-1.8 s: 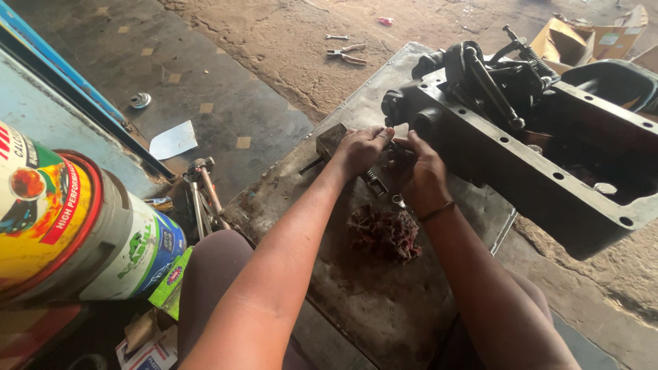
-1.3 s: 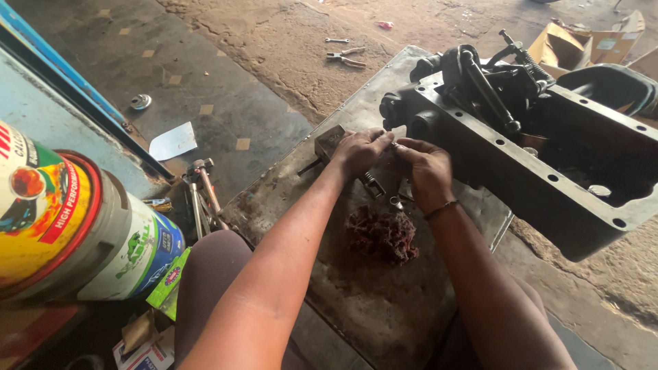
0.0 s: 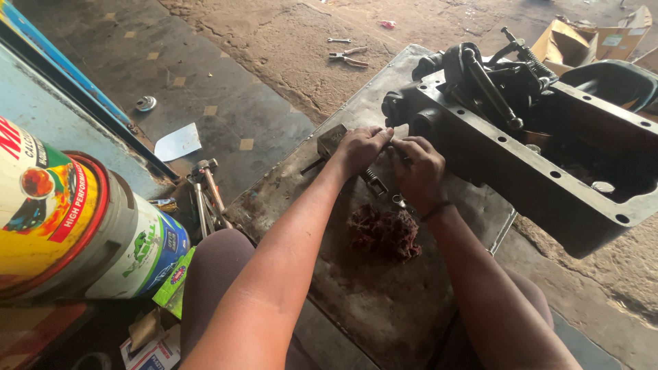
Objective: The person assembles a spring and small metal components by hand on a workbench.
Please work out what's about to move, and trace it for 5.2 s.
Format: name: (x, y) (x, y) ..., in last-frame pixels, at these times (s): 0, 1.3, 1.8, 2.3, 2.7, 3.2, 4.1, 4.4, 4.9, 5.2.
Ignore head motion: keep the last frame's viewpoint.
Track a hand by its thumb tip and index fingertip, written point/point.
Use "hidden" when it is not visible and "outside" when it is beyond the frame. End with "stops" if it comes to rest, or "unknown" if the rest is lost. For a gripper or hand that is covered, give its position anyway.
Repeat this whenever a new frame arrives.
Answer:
slim metal valve pin: (382, 138) (384, 140) (383, 138) (379, 137) (382, 132) (401, 123) (426, 134) (427, 134) (427, 127) (423, 124)
small dark metal sleeve: hidden (396, 155) (395, 153) (403, 151) (411, 149) (423, 147) hidden hidden hidden hidden
left hand: (390, 130)/(386, 140) (392, 136)/(389, 141) (391, 136)/(389, 144) (388, 131)/(389, 137) (395, 123)/(394, 142) (412, 121)/(407, 138) (432, 124)/(437, 136) (431, 124)/(424, 144) (434, 115)/(436, 131) (432, 114)/(433, 129)
right hand: (391, 149)/(394, 142) (401, 147)/(398, 147) (402, 149)/(395, 149) (397, 146)/(393, 147) (396, 139)/(395, 141) (429, 129)/(423, 130) (435, 148)/(438, 148) (447, 141)/(443, 140) (439, 142)/(439, 136) (444, 130)/(442, 129)

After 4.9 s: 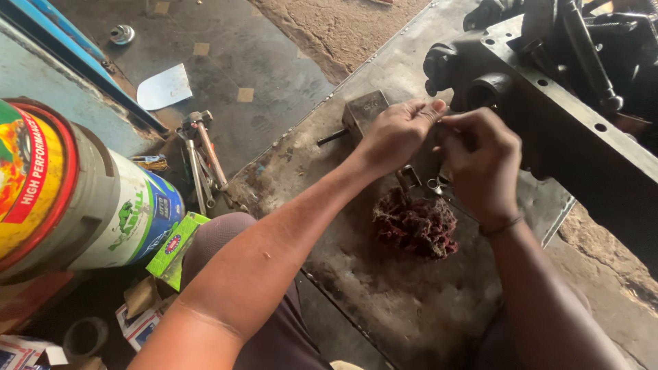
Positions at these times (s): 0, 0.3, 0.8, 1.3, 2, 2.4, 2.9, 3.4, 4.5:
slim metal valve pin: (431, 114) (428, 111) (409, 115) (391, 120) (379, 121) (379, 122) (377, 122) (377, 122) (375, 118)
small dark metal sleeve: hidden hidden hidden (407, 138) hidden hidden hidden (391, 134) hidden
left hand: (440, 101)/(440, 118) (439, 100)/(438, 116) (417, 102)/(423, 123) (397, 105)/(405, 120) (381, 107)/(384, 132) (386, 102)/(392, 114) (379, 116)/(384, 131) (380, 111)/(384, 134) (376, 106)/(380, 127)
right hand: (446, 131)/(446, 125) (452, 119)/(450, 117) (426, 124)/(420, 125) (410, 119)/(408, 120) (394, 132)/(392, 126) (393, 135)/(391, 130) (390, 129)/(385, 129) (396, 122)/(392, 122) (391, 126)/(388, 127)

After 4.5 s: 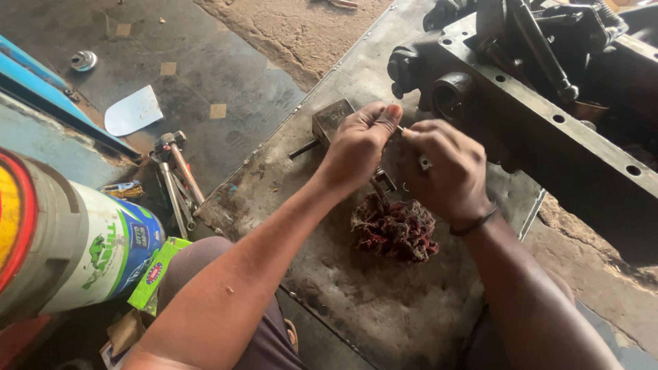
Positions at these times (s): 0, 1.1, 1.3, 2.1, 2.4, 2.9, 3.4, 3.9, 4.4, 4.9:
small dark metal sleeve: hidden (429, 114) (422, 119) (408, 142) (413, 141) (408, 149) (413, 147) hidden hidden hidden
left hand: (394, 108)/(398, 134) (382, 117)/(386, 122) (386, 118)/(384, 125) (390, 121)/(395, 121) (382, 115)/(381, 134) (390, 119)/(391, 135) (393, 109)/(385, 145) stops
right hand: (413, 135)/(409, 135) (442, 111)/(437, 105) (437, 114)/(429, 107) (416, 129)/(410, 130) (420, 130)/(419, 129) (414, 135)/(411, 137) (421, 131)/(419, 138) (415, 140)/(412, 142) (407, 141)/(410, 139) (415, 140)/(414, 142)

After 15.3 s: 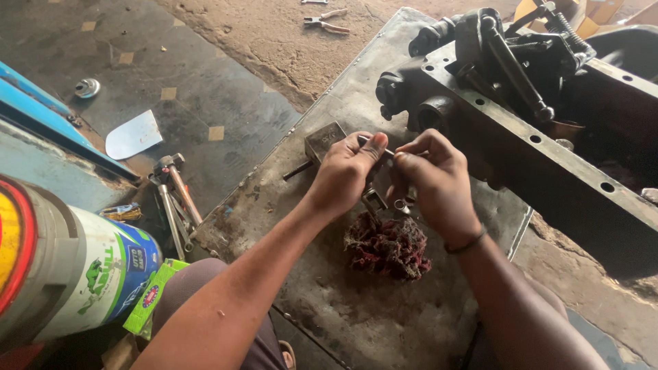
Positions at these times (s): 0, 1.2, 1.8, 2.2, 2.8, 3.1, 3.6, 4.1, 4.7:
left hand: (382, 132)/(386, 161) (381, 134)/(382, 160) (382, 133)/(379, 161) (383, 133)/(384, 160) (383, 139)/(385, 162) (382, 138)/(380, 161) (387, 141)/(390, 158) (381, 141)/(385, 166) (391, 143)/(395, 160)

